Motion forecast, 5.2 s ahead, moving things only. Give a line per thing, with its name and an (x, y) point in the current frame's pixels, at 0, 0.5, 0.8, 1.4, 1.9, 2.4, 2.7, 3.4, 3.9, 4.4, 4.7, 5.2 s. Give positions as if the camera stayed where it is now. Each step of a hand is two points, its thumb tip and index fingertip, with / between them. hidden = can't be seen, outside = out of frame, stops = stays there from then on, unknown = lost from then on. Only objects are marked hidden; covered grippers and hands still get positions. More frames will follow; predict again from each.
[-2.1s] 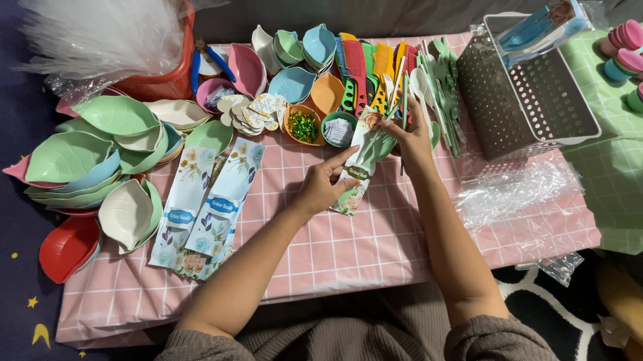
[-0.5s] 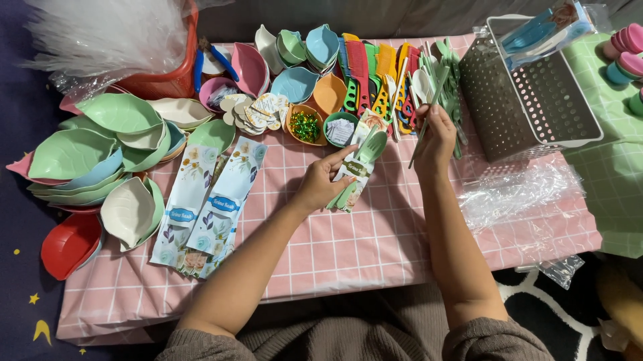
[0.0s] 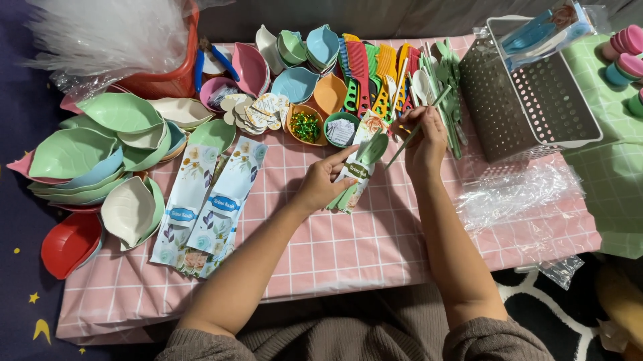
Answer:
floral card with green cutlery set: (360, 161) (359, 162) (360, 163) (361, 164) (361, 165) (357, 162) (358, 161) (360, 151) (360, 153) (358, 152) (356, 152) (352, 147)
green chopstick: (417, 127) (423, 115) (404, 122) (394, 128) (376, 145) (361, 154) hidden hidden hidden hidden hidden hidden
clear plastic sleeve: hidden hidden hidden hidden hidden hidden hidden hidden hidden (509, 203) (510, 202) (581, 175)
right hand: (433, 108)/(414, 114) (419, 107)/(417, 100) (404, 112)/(415, 96) (395, 113)/(435, 85) (391, 120)/(398, 103) (372, 124)/(369, 108) (372, 124)/(367, 114) (364, 131)/(399, 88) (425, 130)/(440, 98) (493, 224)/(491, 200) (499, 216)/(494, 209) (594, 156)/(596, 169)

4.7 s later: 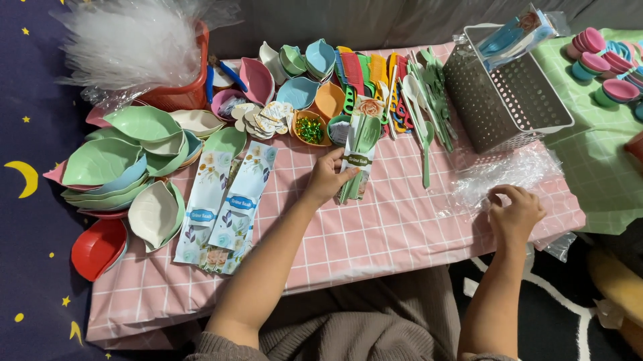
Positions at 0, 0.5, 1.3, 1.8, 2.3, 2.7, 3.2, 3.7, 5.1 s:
floral card with green cutlery set: (360, 149) (356, 145) (321, 116) (357, 130) (356, 134) (359, 130) (417, 99) (411, 102) (401, 107)
clear plastic sleeve: (502, 187) (561, 150) (355, 180) (360, 192) (352, 194) (338, 178) (341, 206) (345, 211) (340, 216)
left hand: (360, 169)/(356, 152) (357, 165)/(353, 147) (331, 140)/(307, 113) (356, 155)/(325, 112) (332, 136)/(307, 117) (309, 126)/(309, 129) (349, 152)/(347, 146) (358, 164)/(353, 157) (363, 158)/(366, 152)
right hand: (494, 201)/(488, 194) (569, 133)/(572, 143) (351, 118)/(340, 118) (348, 126)/(345, 133) (347, 126)/(344, 131) (352, 125)/(349, 128) (422, 88)/(411, 86) (421, 87)/(405, 86) (399, 91)/(395, 95)

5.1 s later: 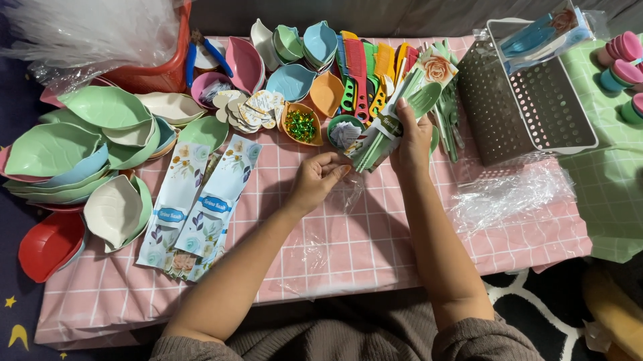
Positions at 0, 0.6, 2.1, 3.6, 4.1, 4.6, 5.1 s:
floral card with green cutlery set: (402, 113) (386, 119) (363, 101) (367, 98) (379, 96) stops
clear plastic sleeve: (321, 231) (326, 232) (339, 233) (327, 223) (321, 222) (319, 222) (323, 224)
left hand: (354, 167)/(357, 161) (345, 174)/(352, 150) (343, 165)/(345, 163) (340, 156)/(325, 134) (335, 151)/(321, 134) (332, 150)/(328, 140) (333, 154)/(333, 146)
right hand: (401, 95)/(396, 99) (385, 102)/(386, 103) (341, 129)/(355, 113) (341, 127)/(356, 113) (355, 120)/(368, 110) (353, 120)/(368, 110) (349, 123)/(365, 112)

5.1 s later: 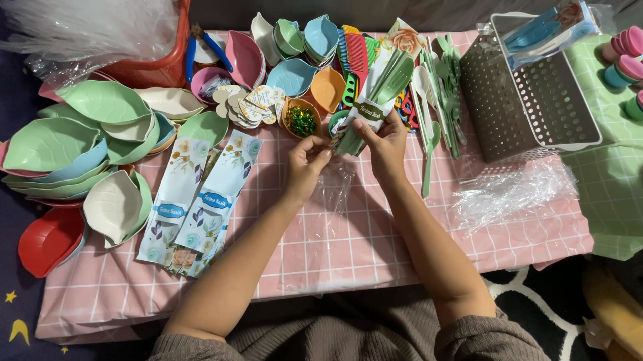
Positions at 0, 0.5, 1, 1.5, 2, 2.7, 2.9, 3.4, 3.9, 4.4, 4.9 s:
floral card with green cutlery set: (379, 91) (376, 93) (370, 94) (366, 96) (368, 98) (364, 100) (364, 100) (365, 100) (364, 99) (372, 94) (372, 95)
left hand: (335, 150)/(334, 143) (325, 142)/(321, 138) (346, 158)/(334, 133) (338, 161)/(330, 134) (344, 157)/(340, 139) (342, 162)/(342, 159) (346, 162)/(346, 158) (343, 158)/(346, 160) (341, 155)/(342, 151) (340, 149)/(329, 137) (343, 147)/(333, 132)
right hand: (351, 119)/(368, 107) (348, 122)/(365, 109) (347, 121)/(362, 109) (341, 124)/(358, 109) (347, 118)/(360, 114) (343, 123)/(357, 112) (345, 122)/(357, 112) (343, 123)/(357, 111) (338, 125)/(354, 112) (348, 123)/(364, 109) (346, 125)/(360, 109)

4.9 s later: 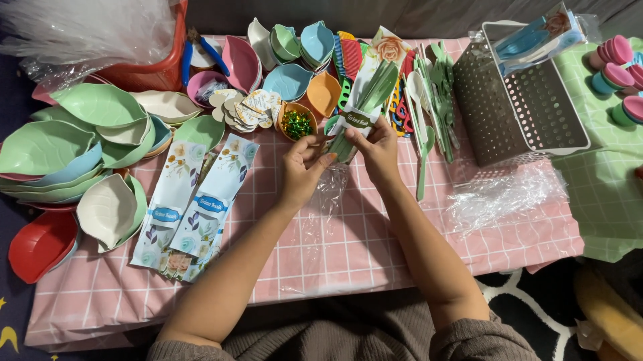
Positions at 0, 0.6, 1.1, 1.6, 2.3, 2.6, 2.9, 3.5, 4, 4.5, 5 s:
floral card with green cutlery set: (367, 99) (360, 107) (356, 114) (354, 119) (347, 132) (344, 138) (343, 139) (350, 144) (349, 145) (353, 142) (358, 140)
clear plastic sleeve: (318, 223) (315, 221) (314, 220) (316, 220) (320, 217) (322, 217) (321, 217) (323, 218) (323, 218) (324, 211) (322, 208)
left hand: (339, 151)/(328, 136) (343, 158)/(331, 136) (339, 155)/(326, 134) (347, 156)/(335, 152) (354, 156)/(329, 171) (354, 156)/(332, 170) (353, 154)/(342, 164) (353, 165)/(339, 174) (352, 160)/(334, 174) (359, 172)/(350, 160) (354, 176)/(346, 165)
right hand: (342, 129)/(355, 114) (361, 119)/(361, 102) (351, 122)/(360, 107) (350, 127)/(377, 95) (347, 131)/(363, 107) (352, 127)/(360, 108) (350, 129)/(362, 103) (348, 127)/(374, 96) (349, 126)/(373, 98) (362, 118)/(379, 95) (371, 112)/(385, 97)

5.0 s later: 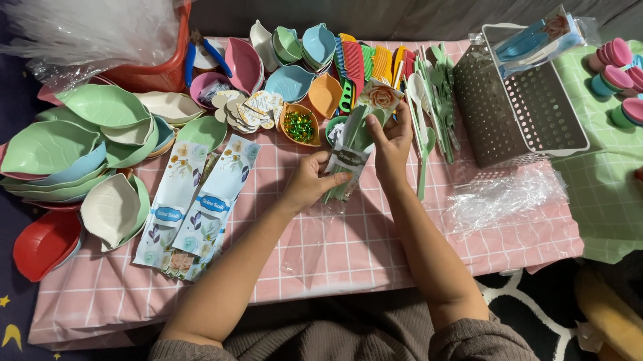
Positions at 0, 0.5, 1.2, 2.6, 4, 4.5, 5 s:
floral card with green cutlery set: (360, 140) (361, 138) (357, 135) (342, 134) (341, 133) (342, 131) (354, 121)
clear plastic sleeve: (323, 209) (330, 205) (324, 205) (323, 199) (322, 197) stops
left hand: (355, 177)/(347, 166) (353, 172)/(352, 155) (351, 170)/(349, 154) (336, 147)/(339, 154) (333, 146)/(335, 142) (339, 150)/(335, 132) (350, 171)/(336, 139)
right hand: (372, 113)/(386, 99) (377, 112)/(389, 97) (385, 113)/(380, 96) (350, 133)/(371, 92) (346, 137)/(374, 90) (352, 134)/(380, 91) (363, 124)/(394, 86)

